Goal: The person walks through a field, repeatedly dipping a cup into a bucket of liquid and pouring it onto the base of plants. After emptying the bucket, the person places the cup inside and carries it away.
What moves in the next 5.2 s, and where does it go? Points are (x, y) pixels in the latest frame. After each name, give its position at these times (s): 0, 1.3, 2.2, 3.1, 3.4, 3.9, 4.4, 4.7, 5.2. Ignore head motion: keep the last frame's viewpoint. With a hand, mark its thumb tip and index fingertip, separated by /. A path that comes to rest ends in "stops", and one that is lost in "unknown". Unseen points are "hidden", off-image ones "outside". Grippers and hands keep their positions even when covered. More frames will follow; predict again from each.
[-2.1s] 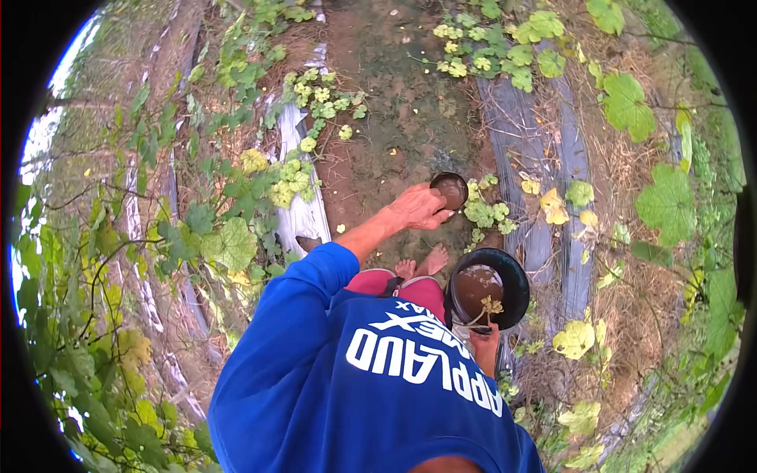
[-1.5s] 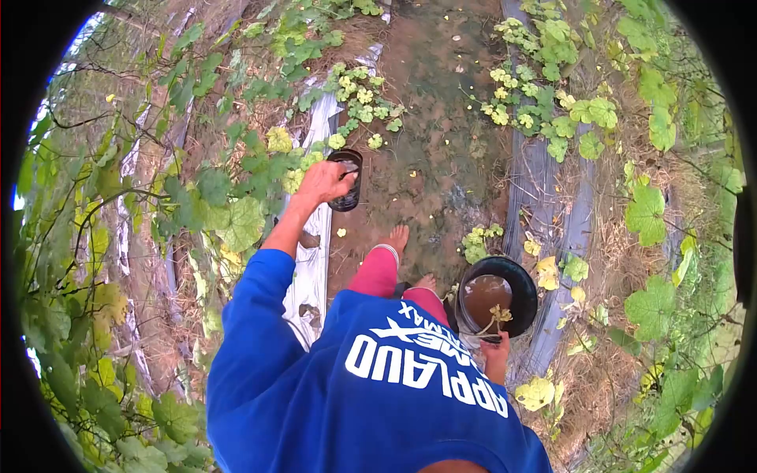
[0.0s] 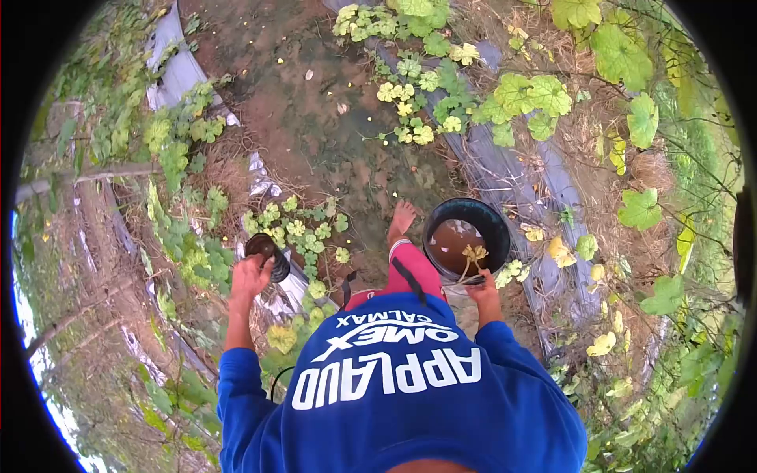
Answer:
black plastic cup: (269, 258) (360, 51) (310, 133) (296, 124) (275, 76) (205, 44) (155, 76) (164, 96) (163, 82)
black bucket with rope handle: (466, 241) (406, 183) (284, 124) (234, 85) (263, 62) (305, 41) (342, 33) (338, 24) (329, 18)
left hand: (270, 261)/(262, 264) (396, 39)/(381, 34) (312, 123)/(317, 138) (298, 124)/(298, 132) (286, 85)/(284, 93) (206, 46)/(202, 54) (151, 69)/(151, 77) (161, 86)/(161, 92) (162, 78)/(162, 85)
right hand: (480, 270)/(475, 268) (424, 208)/(431, 212) (312, 117)/(322, 117) (245, 71)/(259, 71) (277, 52)/(282, 57) (331, 27)/(331, 33) (367, 23)/(370, 39) (339, 34)/(364, 31) (337, 16)/(340, 38)

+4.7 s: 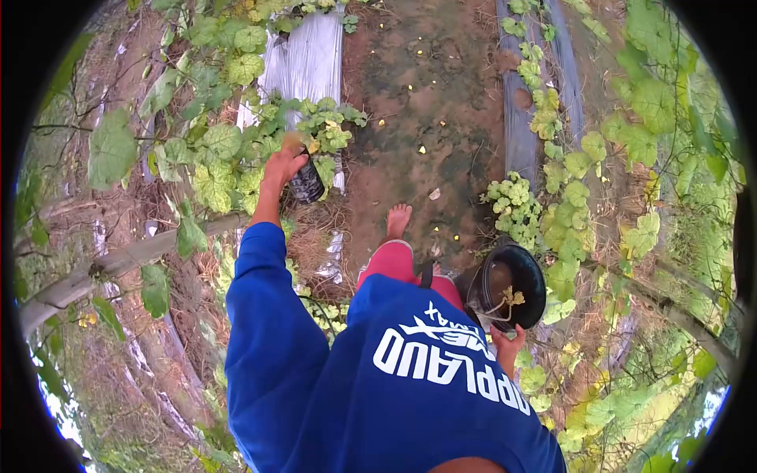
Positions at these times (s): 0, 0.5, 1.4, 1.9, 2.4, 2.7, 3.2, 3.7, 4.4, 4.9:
black plastic cup: (303, 176) (311, 152) (532, 183) (561, 178) (512, 71) (409, 18) outside outside outside outside
black bucket with rope handle: (507, 290) (509, 268) (509, 277) (499, 280) (517, 238) (530, 171) (510, 67) (491, 5) outside outside
left hand: (305, 157)/(297, 154) (313, 146)/(305, 149) (546, 196)/(539, 180) (571, 193)/(567, 175) (510, 82)/(495, 77) (412, 27)/(398, 30) outside outside outside outside
right hand: (498, 327)/(511, 323) (513, 310)/(496, 306) (503, 308)/(490, 300) (496, 311)/(484, 302) (522, 267)/(506, 266) (520, 197)/(531, 208) (536, 83)/(521, 94) (519, 11)/(510, 22) outside outside

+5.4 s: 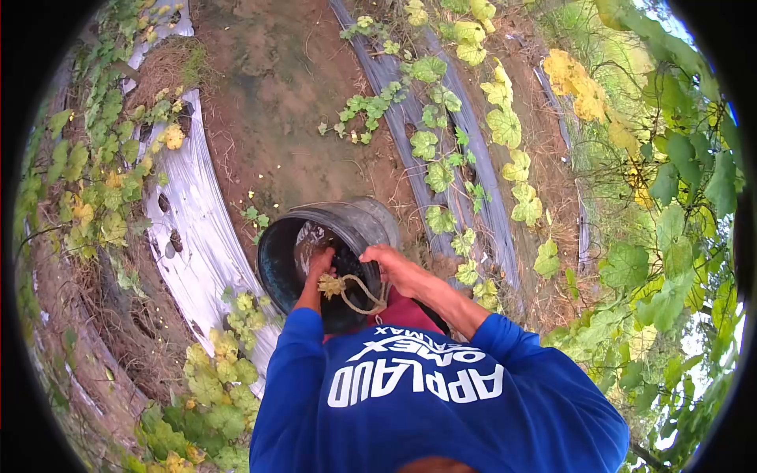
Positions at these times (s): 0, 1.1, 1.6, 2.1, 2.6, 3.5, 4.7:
black plastic cup: (336, 252) (246, 91) (158, 85) (151, 87) (207, 11) outside outside
black bucket with rope handle: (324, 263) (361, 122) (401, 89) (392, 80) (372, 83) (390, 76) (361, 11)
left hand: (332, 248)/(329, 252) (252, 93)/(243, 110) (159, 73)/(153, 86) (150, 72)/(150, 78) (208, 9)/(197, 17) outside outside
right hand: (364, 257)/(361, 259) (410, 109)/(397, 126) (451, 92)/(430, 110) (435, 92)/(411, 107) (401, 97)/(376, 110) (407, 93)/(381, 100) (387, 8)/(372, 25)

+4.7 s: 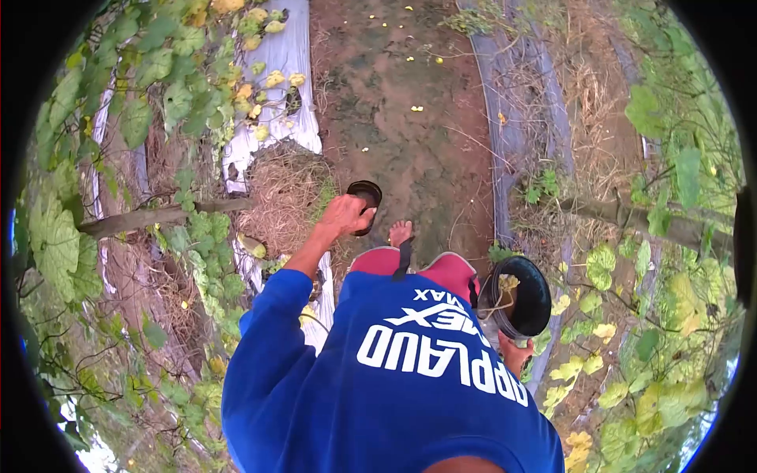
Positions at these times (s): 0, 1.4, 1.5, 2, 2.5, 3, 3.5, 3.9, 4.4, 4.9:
black plastic cup: (363, 206) (283, 63) (294, 51) outside outside outside outside outside outside outside
black bucket with rope handle: (513, 299) (430, 41) (421, 29) outside outside outside outside outside outside outside
left hand: (372, 212)/(361, 209) (275, 57)/(273, 73) (287, 45)/(284, 61) outside outside outside outside outside outside outside
right hand: (529, 338)/(510, 332) (473, 33)/(459, 50) (461, 20)/(450, 36) outside outside outside outside outside outside outside

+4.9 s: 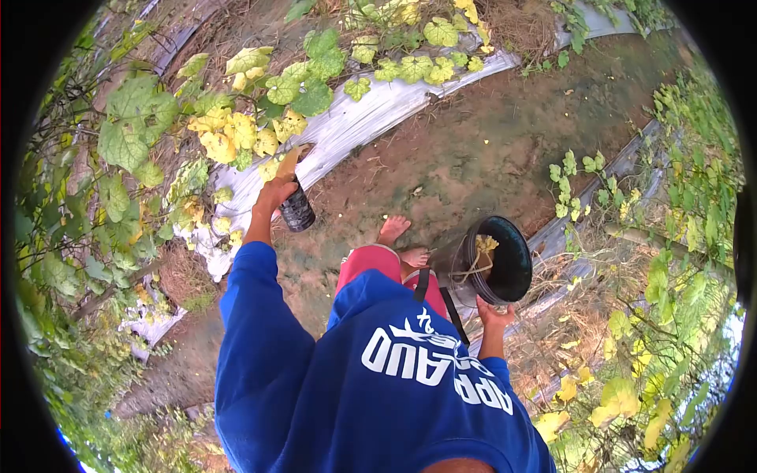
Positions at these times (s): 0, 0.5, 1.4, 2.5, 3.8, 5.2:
black plastic cup: (295, 205) (341, 173) (611, 202) (653, 185) (518, 49) (646, 97)
black bucket with rope handle: (491, 263) (504, 274) (525, 279) (552, 251) (614, 202) (647, 95)
left hand: (295, 186)/(294, 182) (345, 167)/(335, 167) (612, 211)/(608, 200) (650, 188)/(646, 178) (531, 42)/(520, 42) (651, 98)/(643, 97)
right hand: (512, 302)/(489, 293) (509, 319)/(490, 302) (513, 312)/(509, 292) (548, 284)/(535, 267) (617, 213)/(607, 238) (668, 122)/(660, 118)

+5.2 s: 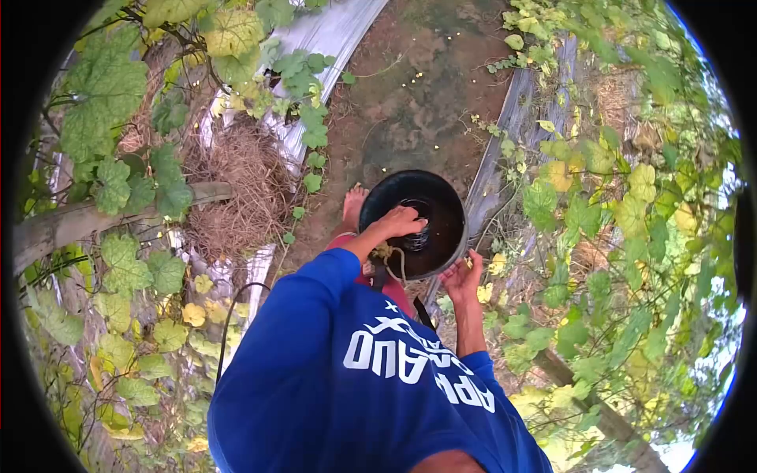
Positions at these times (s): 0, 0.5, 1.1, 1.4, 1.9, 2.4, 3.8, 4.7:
black plastic cup: (413, 228) (390, 199) (377, 186) (389, 172) (309, 138) (285, 149) (527, 141) (523, 46)
black bucket with rope handle: (413, 225) (376, 163) (379, 168) (385, 172) (412, 168) (471, 198) (476, 248) (510, 185)
left hand: (424, 224)/(414, 220) (390, 181)/(387, 187) (397, 191)/(386, 191) (400, 187)/(393, 186) (320, 148)/(308, 154) (293, 132)/(280, 137) (541, 155)/(535, 146) (528, 53)/(514, 47)
right hand: (475, 250)/(453, 255) (456, 171)/(433, 185) (451, 157)/(429, 174) (450, 162)/(434, 179) (465, 183)/(444, 195) (509, 236)/(481, 236) (468, 281)/(454, 260) (511, 213)/(503, 211)

